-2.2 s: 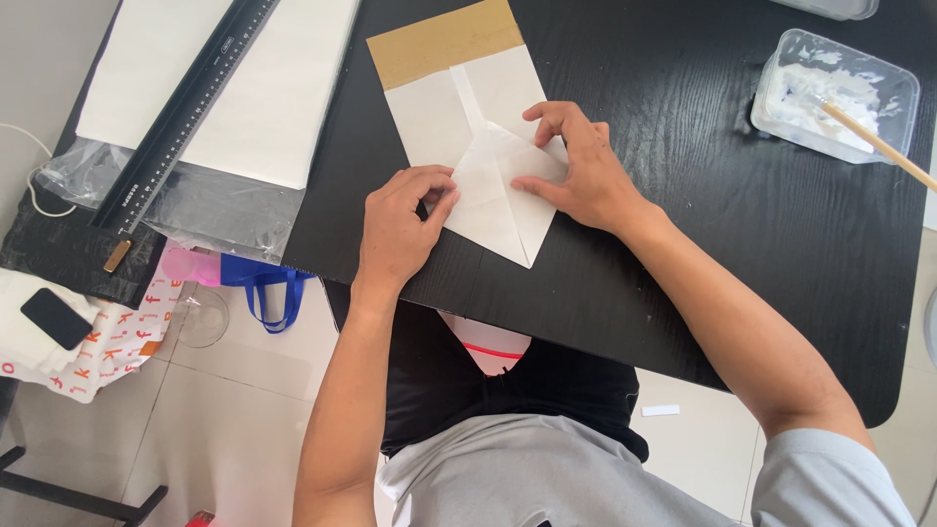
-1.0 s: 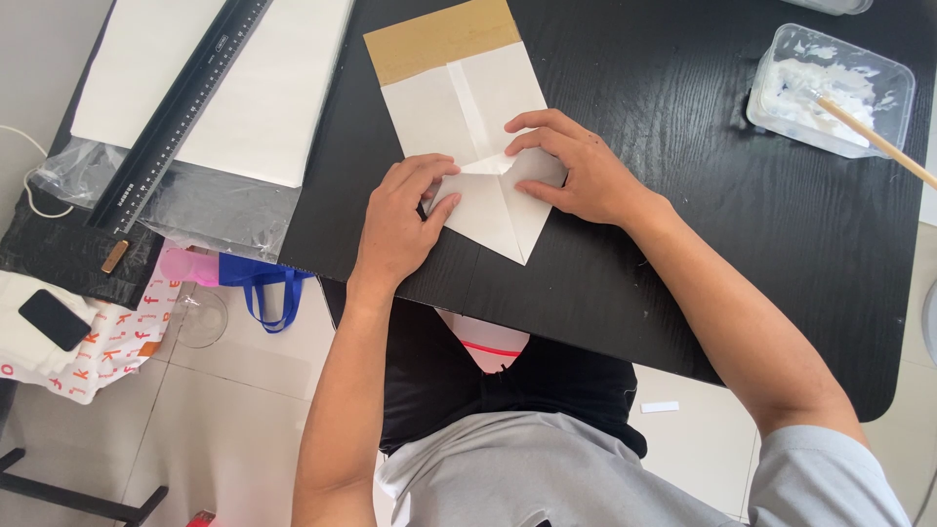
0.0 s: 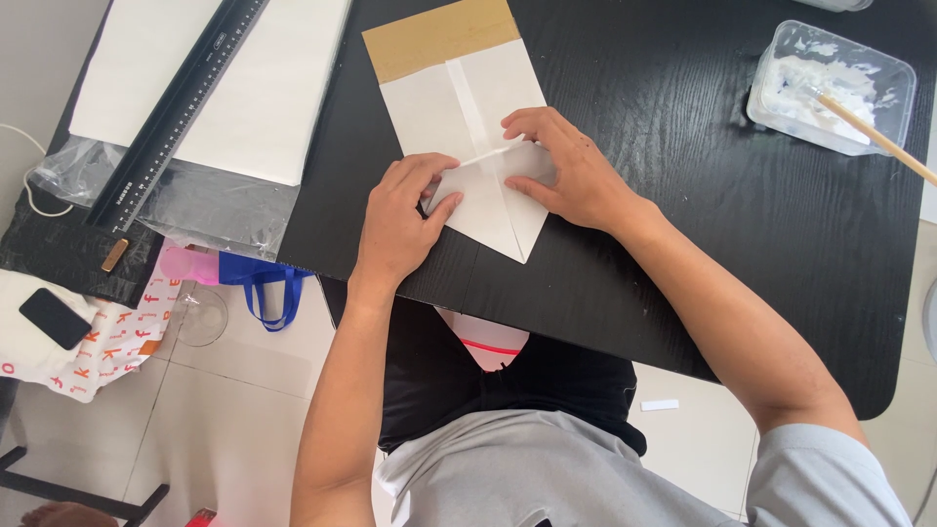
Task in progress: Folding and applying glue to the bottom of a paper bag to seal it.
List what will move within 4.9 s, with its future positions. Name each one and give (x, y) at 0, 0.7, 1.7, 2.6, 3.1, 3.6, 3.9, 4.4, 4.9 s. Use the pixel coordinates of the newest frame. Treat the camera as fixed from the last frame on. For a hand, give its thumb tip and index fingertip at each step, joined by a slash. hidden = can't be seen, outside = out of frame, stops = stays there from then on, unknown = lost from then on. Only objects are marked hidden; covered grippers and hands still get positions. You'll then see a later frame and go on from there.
left hand: (459, 193)/(457, 164) (460, 194)/(473, 181) (462, 190)/(469, 174) (481, 149)/(480, 161) (487, 156)/(479, 162) stops
right hand: (506, 178)/(506, 140) (518, 180)/(510, 170) (502, 165)/(506, 146) (500, 167)/(506, 143) (512, 147)/(509, 145) (504, 163)/(506, 150) (510, 158)/(508, 148) (500, 164)/(504, 149) (491, 175)/(508, 154)

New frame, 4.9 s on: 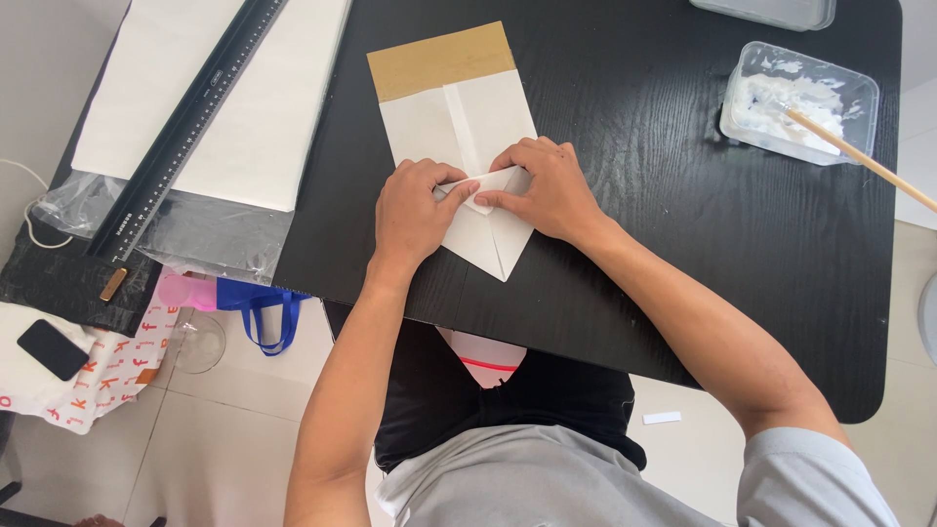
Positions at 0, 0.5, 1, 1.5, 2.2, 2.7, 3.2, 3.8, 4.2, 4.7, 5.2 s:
left hand: (474, 178)/(464, 182) (475, 180)/(465, 182) (466, 175)/(462, 181) (466, 176)/(462, 178) (464, 176)/(463, 178) (456, 178)/(457, 177) (447, 217)/(467, 209) (442, 215)/(469, 200) (451, 219)/(475, 208) stops
right hand: (478, 195)/(494, 174) (495, 172)/(495, 169) (483, 191)/(491, 170) (475, 209)/(490, 171) (527, 188)/(493, 201) (525, 192)/(487, 207) (526, 191)/(497, 203) (528, 191)/(498, 198) (531, 188)/(506, 196) (522, 190)/(503, 203) (530, 192)/(502, 205)

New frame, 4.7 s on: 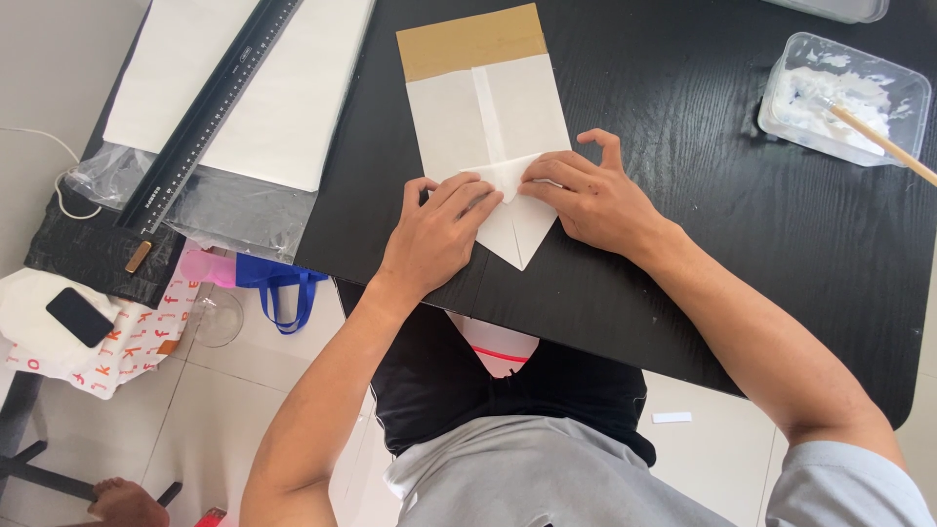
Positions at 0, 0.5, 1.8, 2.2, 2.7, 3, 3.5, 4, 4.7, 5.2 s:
white paper bag with brown top band: (486, 126) (487, 125) (492, 129) (496, 133) (496, 136) (497, 137) (514, 228) (510, 212) (483, 146) (484, 134)
left hand: (472, 207)/(499, 199) (471, 209)/(498, 201) (460, 263)/(477, 240) (465, 276)/(480, 242) (492, 306)/(500, 256) (501, 325)/(515, 275) (483, 339)/(491, 333) (491, 325)/(493, 323) (511, 252)/(513, 226) (509, 237)/(511, 213)
right hand: (547, 179)/(526, 191) (555, 181)/(525, 194) (574, 237)/(552, 235) (557, 261)/(533, 257) (554, 265)/(517, 267) (554, 273)/(518, 276) (541, 380)/(529, 363) (547, 325)/(546, 321) (552, 237)/(552, 230) (546, 225)/(548, 218)

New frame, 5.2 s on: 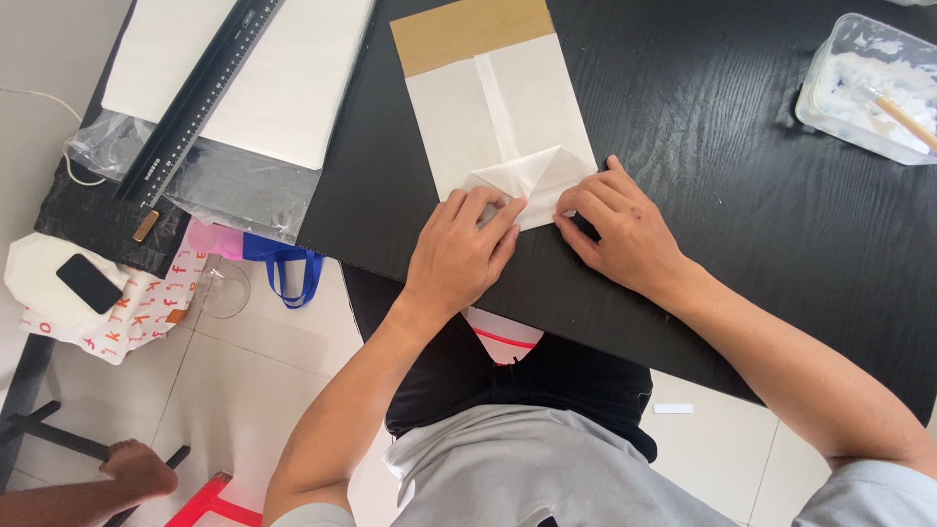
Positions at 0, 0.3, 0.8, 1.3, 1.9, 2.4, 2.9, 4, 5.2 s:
left hand: (519, 228)/(522, 202) (530, 235)/(523, 198) (521, 188)/(514, 140) (530, 204)/(538, 163) (515, 189)/(513, 188) (517, 188)/(511, 190) (520, 189)/(513, 191) (507, 195)/(497, 169) (499, 216)/(517, 189)
right hand: (559, 216)/(561, 208) (561, 222)/(562, 212) (561, 224)/(562, 216) (560, 225)/(561, 215) (559, 225)/(561, 216) (559, 226)/(561, 221) (557, 227)/(560, 222) (558, 211)/(564, 208) (542, 240)/(525, 215)

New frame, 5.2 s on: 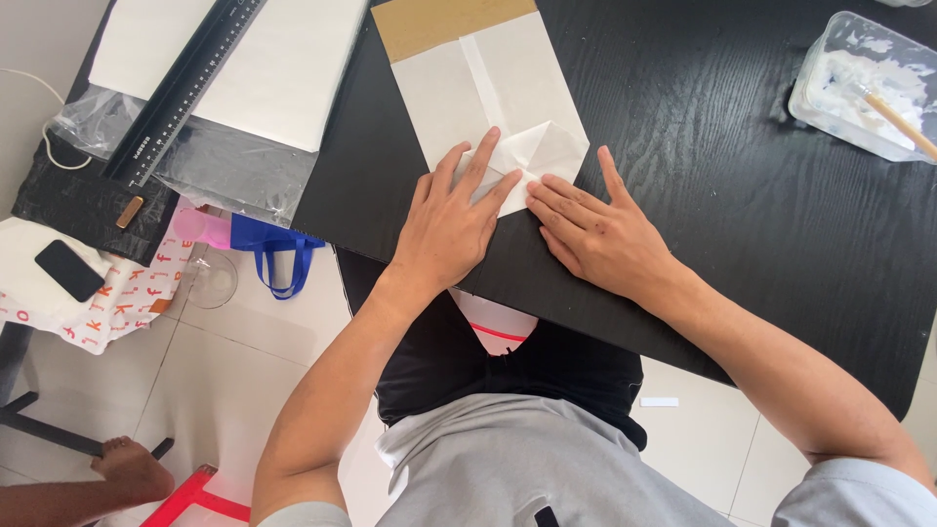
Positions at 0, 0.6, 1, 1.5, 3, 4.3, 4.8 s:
wooden-handled glue brush: (900, 124) (900, 124) (900, 124) (900, 124) outside outside (829, 104)
left hand: (499, 202)/(517, 175) (492, 201)/(516, 174) (494, 203)/(513, 177) (498, 210)/(483, 203) (493, 215)/(503, 214) stops
right hand: (541, 227)/(524, 201) (544, 237)/(530, 200) (545, 244)/(531, 202) (584, 246)/(565, 207) outside outside (917, 92)/(898, 94)

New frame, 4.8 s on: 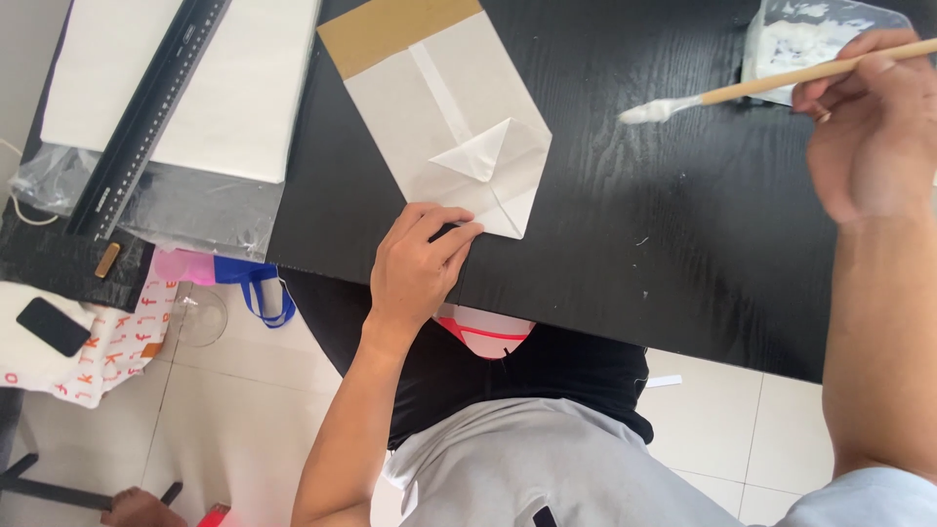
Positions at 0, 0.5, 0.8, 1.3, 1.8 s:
wooden-handled glue brush: (783, 81) (706, 150) (697, 158) stops
right hand: (866, 59)/(848, 63) (711, 142)/(699, 144) (706, 146)/(691, 152) (689, 161)/(677, 165) (687, 161)/(679, 161)

